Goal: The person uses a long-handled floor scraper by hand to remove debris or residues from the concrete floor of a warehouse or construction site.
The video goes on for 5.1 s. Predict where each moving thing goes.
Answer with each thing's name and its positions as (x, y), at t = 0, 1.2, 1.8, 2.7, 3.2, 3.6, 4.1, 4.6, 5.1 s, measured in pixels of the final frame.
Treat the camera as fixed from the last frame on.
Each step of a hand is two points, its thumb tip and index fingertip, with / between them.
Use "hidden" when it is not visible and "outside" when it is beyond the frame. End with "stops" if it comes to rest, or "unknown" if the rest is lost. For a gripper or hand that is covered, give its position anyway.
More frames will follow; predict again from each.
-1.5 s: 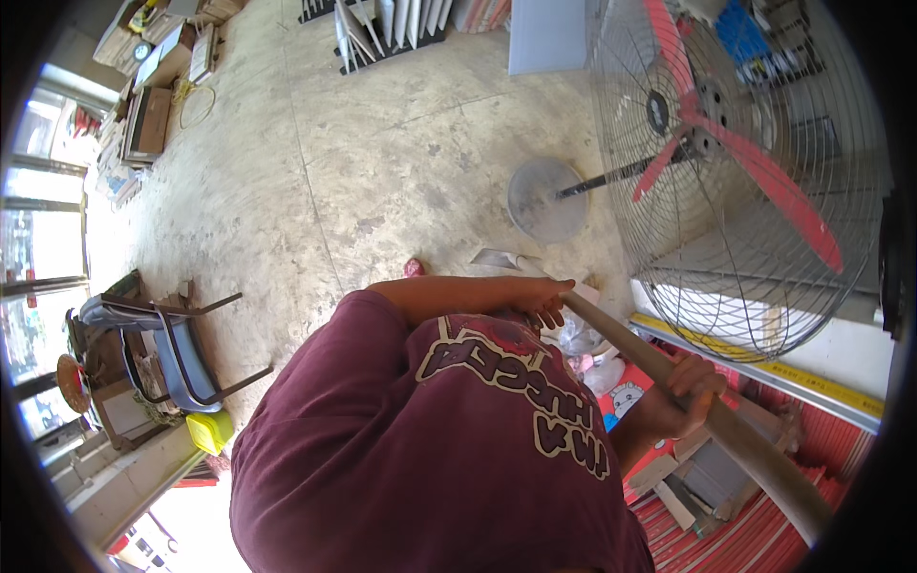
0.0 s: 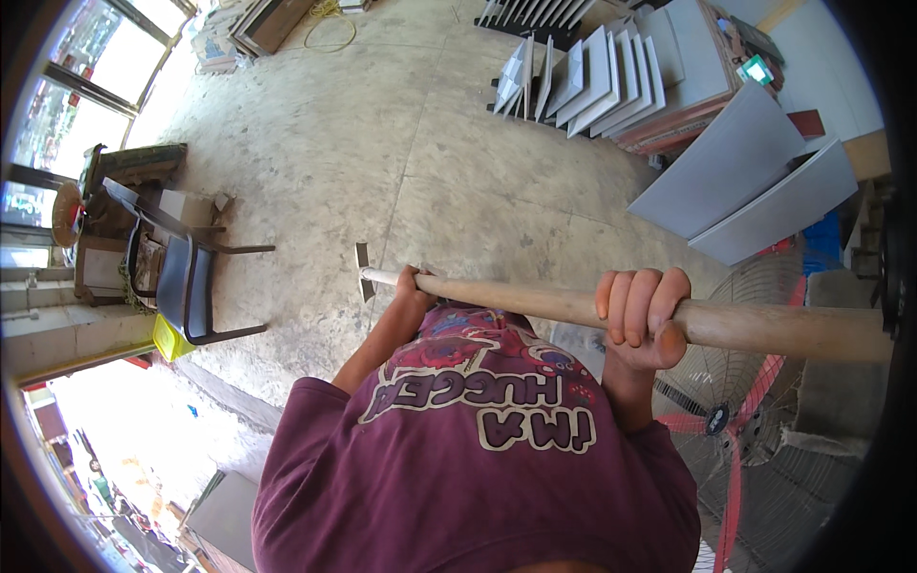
long wooden-handled floor scraper: (552, 304) (475, 68) (441, 47) outside outside outside outside outside outside
left hand: (417, 265)/(419, 270) (408, 85)/(411, 89) (419, 38)/(418, 43) outside outside outside outside outside outside
right hand: (672, 331)/(662, 318) (484, 38)/(494, 40) (430, 43)/(434, 47) outside outside outside outside outside outside

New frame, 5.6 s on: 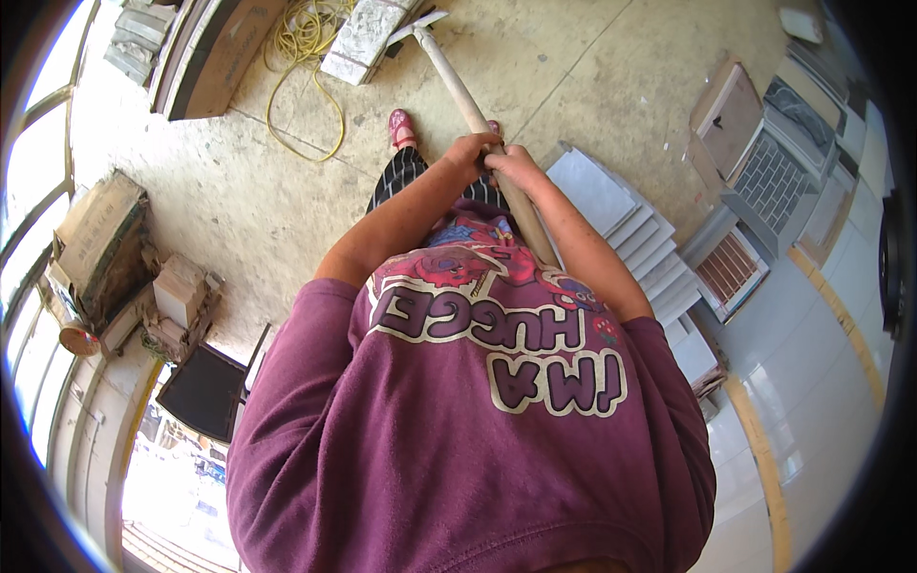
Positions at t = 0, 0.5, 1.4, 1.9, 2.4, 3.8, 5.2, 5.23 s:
long wooden-handled floor scraper: (503, 173) (505, 175) (500, 174) (511, 178) (499, 174) (523, 140) (514, 176) (514, 176)
small dark square scrap: (393, 50) (393, 50) (396, 62) (401, 61) hidden (417, 58) hidden hidden
black L-shaped scrap: (426, 21) (426, 21) (426, 21) (426, 21) (426, 21) (425, 24) (486, 33) (486, 33)
left hand: (496, 138)/(499, 141) (503, 143)/(506, 147) (494, 147)/(498, 145) (509, 152)/(515, 154) (492, 147)/(500, 150) (520, 113)/(523, 116) (506, 153)/(509, 148) (509, 153)/(511, 148)
right hand: (488, 158)/(487, 162) (493, 168)/(494, 170) (486, 174)/(489, 174) (497, 183)/(503, 177) (486, 179)/(492, 176) (508, 121)/(505, 127) (501, 178)/(503, 172) (503, 178)/(506, 171)

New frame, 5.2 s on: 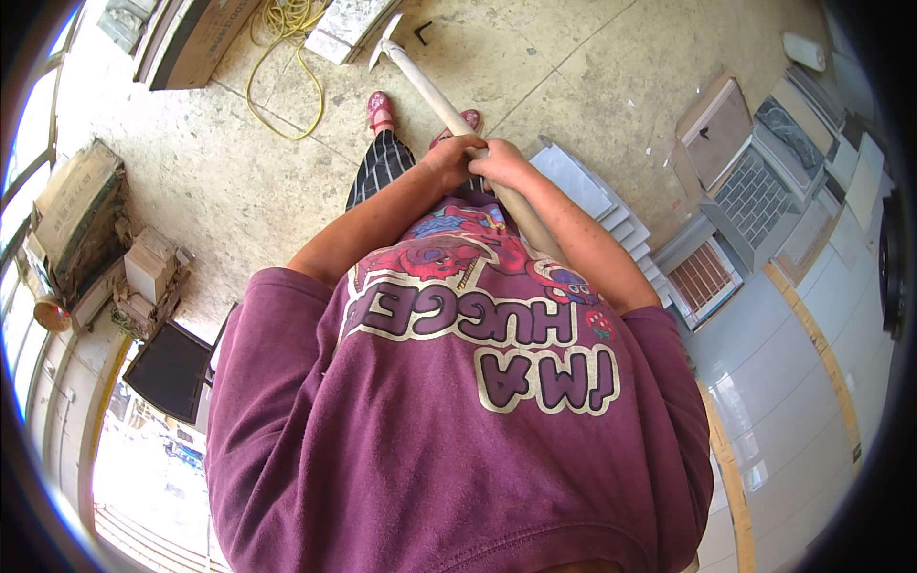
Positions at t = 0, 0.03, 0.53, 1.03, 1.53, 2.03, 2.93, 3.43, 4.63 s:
long wooden-handled floor scraper: (489, 166) (489, 166) (543, 158) (523, 185) (538, 181) (552, 178) (530, 160) (572, 142) (631, 150)
small dark square scrap: hidden hidden (449, 50) (459, 50) (468, 51) (505, 50) (481, 48) stops
left hand: (482, 142)/(486, 136) (485, 142)/(489, 137) (542, 135)/(549, 141) (526, 160)/(528, 169) (538, 157)/(540, 167) (551, 149)/(552, 159) (528, 134)/(534, 150) (570, 115)/(574, 134) (623, 125)/(625, 147)
right hand: (475, 167)/(478, 160) (477, 167)/(481, 161) (530, 162)/(539, 157) (515, 199)/(524, 187) (536, 197)/(542, 186) (549, 191)/(558, 176) (523, 162)/(531, 175) (570, 141)/(572, 151) (635, 156)/(630, 163)

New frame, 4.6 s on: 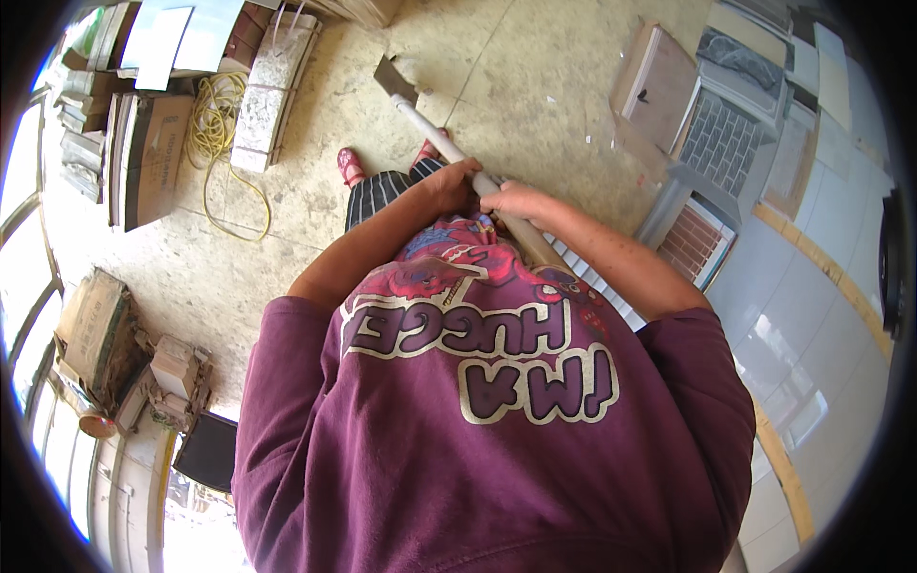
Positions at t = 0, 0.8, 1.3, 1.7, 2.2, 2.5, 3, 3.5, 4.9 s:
long wooden-handled floor scraper: (490, 192) (496, 216) (469, 225) (445, 228) (424, 203) (423, 185) (441, 203) (427, 199) (434, 185)
small dark square scrap: (397, 96) (397, 96) (397, 96) (397, 96) (395, 84) (394, 69) outside outside outside
black L-shaped scrap: (393, 60) (393, 60) (393, 60) (393, 60) (393, 60) (383, 26) (389, 5) stops
left hand: (480, 166)/(496, 183) (499, 194)/(499, 211) (475, 206)/(474, 225) (453, 216)/(452, 234) (433, 191)/(435, 214) (432, 165)/(432, 180) (450, 185)/(447, 202) (434, 174)/(432, 186) (442, 166)/(441, 171)
right hand: (482, 206)/(486, 210) (494, 242)/(508, 233) (461, 249)/(476, 244) (438, 251)/(449, 236) (424, 225)/(428, 201) (419, 203)/(430, 185) (432, 238)/(446, 217) (416, 213)/(430, 207) (425, 201)/(434, 182)

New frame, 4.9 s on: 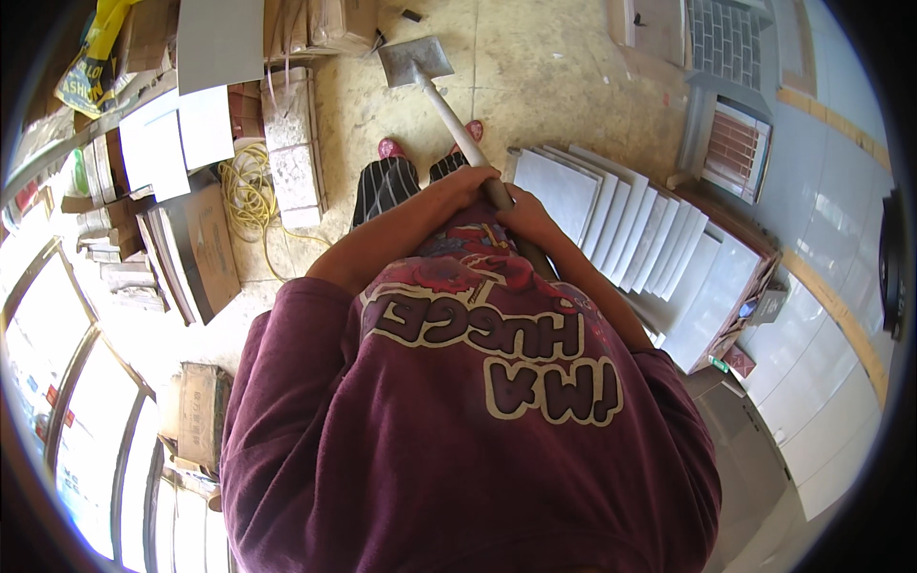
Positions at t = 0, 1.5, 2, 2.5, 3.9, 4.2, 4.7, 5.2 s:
long wooden-handled floor scraper: (499, 193) (483, 192) (493, 157) (525, 101) (523, 24) (522, 6) outside (601, 0)
small dark square scrap: (411, 16) (411, 16) (411, 16) (411, 16) (411, 16) (411, 16) (411, 16) outside
black L-shaped scrap: (378, 40) (395, 30) (411, 5) outside outside outside outside outside
left hand: (498, 172)/(497, 175) (482, 169)/(482, 173) (493, 146)/(495, 151) (521, 88)/(525, 93) (522, 2)/(518, 8) outside outside outside
right hand: (500, 215)/(499, 192) (480, 210)/(480, 196) (489, 173)/(490, 161) (521, 105)/(521, 95) (534, 28)/(545, 26) (527, 15)/(532, 21) outside (628, 9)/(623, 1)

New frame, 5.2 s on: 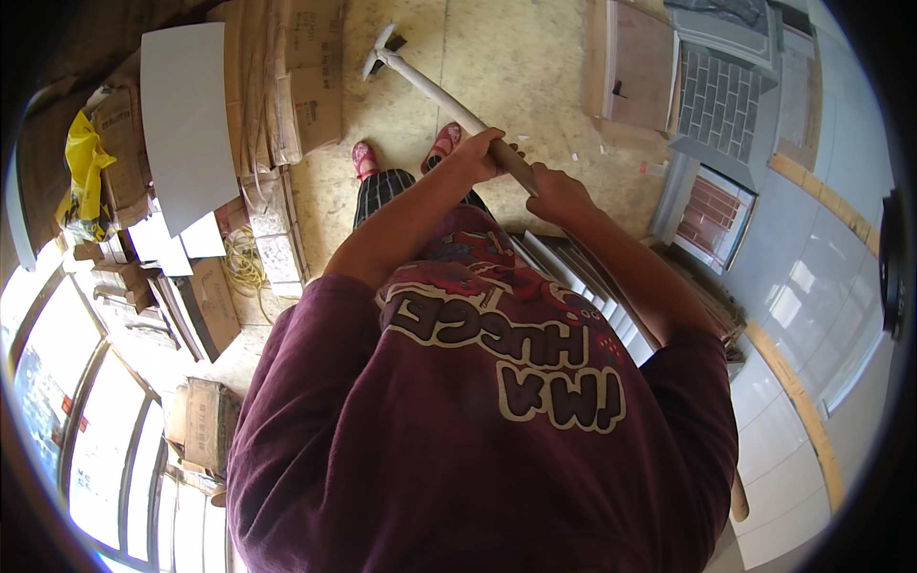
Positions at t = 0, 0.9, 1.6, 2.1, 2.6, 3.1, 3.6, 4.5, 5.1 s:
long wooden-handled floor scraper: (521, 172) (549, 182) (562, 172) (537, 196) (507, 171) (510, 102) (552, 91) (599, 41) outside
small dark square scrap: (394, 43) (457, 39) (477, 48) (470, 28) (454, 22) outside outside outside outside
black L-shaped scrap: (378, 64) (446, 31) (455, 24) (455, 24) (455, 24) outside outside outside outside
left hand: (504, 132)/(507, 139) (542, 154)/(542, 160) (553, 139)/(552, 142) (534, 168)/(534, 181) (503, 141)/(502, 147) (515, 73)/(511, 78) (548, 70)/(547, 74) (584, 17)/(582, 21) outside
right hand: (539, 200)/(541, 180) (571, 217)/(571, 194) (586, 233)/(589, 219) (559, 263)/(566, 258) (511, 208)/(522, 208) (507, 128)/(516, 129) (565, 122)/(568, 120) (620, 58)/(616, 57) outside

